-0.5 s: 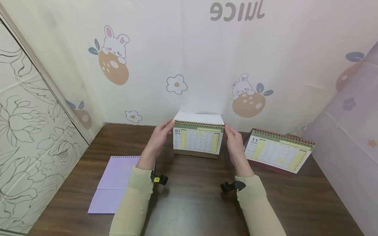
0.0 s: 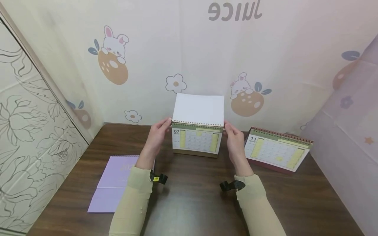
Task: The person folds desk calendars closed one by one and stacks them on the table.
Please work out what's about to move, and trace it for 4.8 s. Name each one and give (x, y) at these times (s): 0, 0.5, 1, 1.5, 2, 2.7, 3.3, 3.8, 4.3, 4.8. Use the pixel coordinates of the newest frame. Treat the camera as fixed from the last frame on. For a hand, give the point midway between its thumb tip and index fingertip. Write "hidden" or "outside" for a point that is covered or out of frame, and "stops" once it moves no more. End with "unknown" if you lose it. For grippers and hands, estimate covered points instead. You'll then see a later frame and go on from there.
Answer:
left hand: (177, 119) (176, 118) (177, 121) (177, 122) (176, 123) (176, 123) (177, 125) (178, 126) (178, 128) (179, 132)
right hand: (231, 122) (230, 124) (229, 125) (230, 128) (230, 127) (229, 128) (229, 129) (228, 129) stops

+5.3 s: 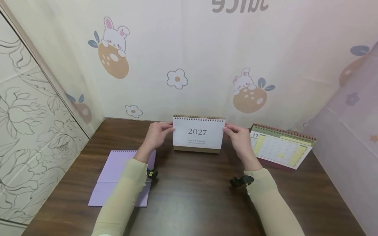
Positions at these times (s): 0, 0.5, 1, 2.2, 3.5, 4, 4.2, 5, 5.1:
white desk calendar with tan base: (198, 134) (200, 140) (199, 153) (198, 177) (197, 185) stops
left hand: (180, 128) (180, 133) (178, 145) (179, 160) (181, 175) (188, 196) (189, 202) (195, 206) (195, 206)
right hand: (230, 127) (233, 131) (234, 143) (228, 159) (227, 177) (223, 196) (220, 203) (216, 209) (216, 208)

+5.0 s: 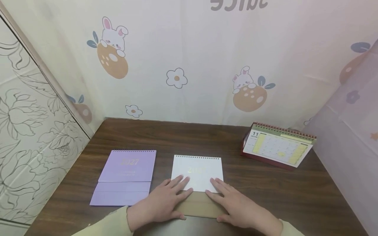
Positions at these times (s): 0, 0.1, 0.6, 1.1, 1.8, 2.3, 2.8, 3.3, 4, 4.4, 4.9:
white desk calendar with tan base: (198, 185) (198, 185) (198, 186) (198, 186) (198, 186) (198, 185) (196, 182) (185, 177) (150, 177) (135, 177) (127, 178)
left hand: (195, 205) (195, 205) (193, 202) (179, 186) (178, 186) (179, 182) (176, 176) (165, 170) (132, 168) (116, 168) (109, 169)
right hand: (217, 208) (217, 207) (219, 203) (231, 192) (230, 190) (230, 192) (229, 186) (217, 175) (180, 174) (165, 178) (153, 177)

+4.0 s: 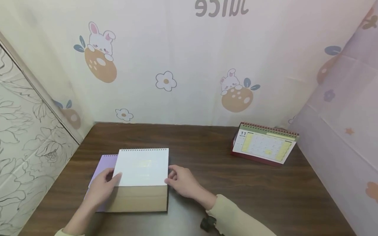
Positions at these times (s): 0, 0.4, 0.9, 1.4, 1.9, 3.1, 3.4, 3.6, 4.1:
white desk calendar with tan base: (141, 179) (126, 180) (117, 182) (119, 181) (119, 181) (115, 181) stops
left hand: (122, 172) (107, 172) (99, 173) (101, 173) (101, 173) (163, 164) (188, 161) (199, 158) (219, 147)
right hand: (171, 176) (156, 180) (144, 180) (144, 180) (145, 184) (180, 172) (199, 171) (218, 168) (270, 159)

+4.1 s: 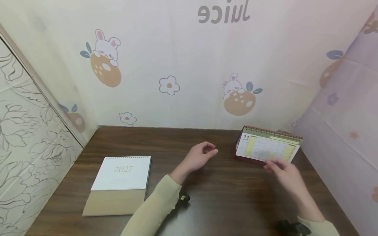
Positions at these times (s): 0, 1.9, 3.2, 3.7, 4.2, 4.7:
left hand: (222, 150) (252, 133) (253, 125) (253, 129) (252, 130) (251, 134)
right hand: (273, 162) (310, 141) unknown

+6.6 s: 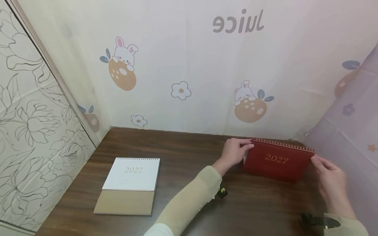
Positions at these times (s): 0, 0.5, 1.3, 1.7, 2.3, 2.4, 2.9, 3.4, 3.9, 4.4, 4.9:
red desk calendar: (278, 161) (276, 161) (256, 156) (239, 154) (216, 159) (214, 161) (211, 165) stops
left hand: (260, 144) (258, 146) (237, 141) (220, 140) (197, 146) (195, 148) (192, 154) (193, 159) (192, 166) (192, 170) (192, 169)
right hand: (319, 157) (316, 158) (296, 153) (276, 151) (251, 152) (249, 154) (245, 159) (246, 162) (244, 172) (243, 177) (244, 176)

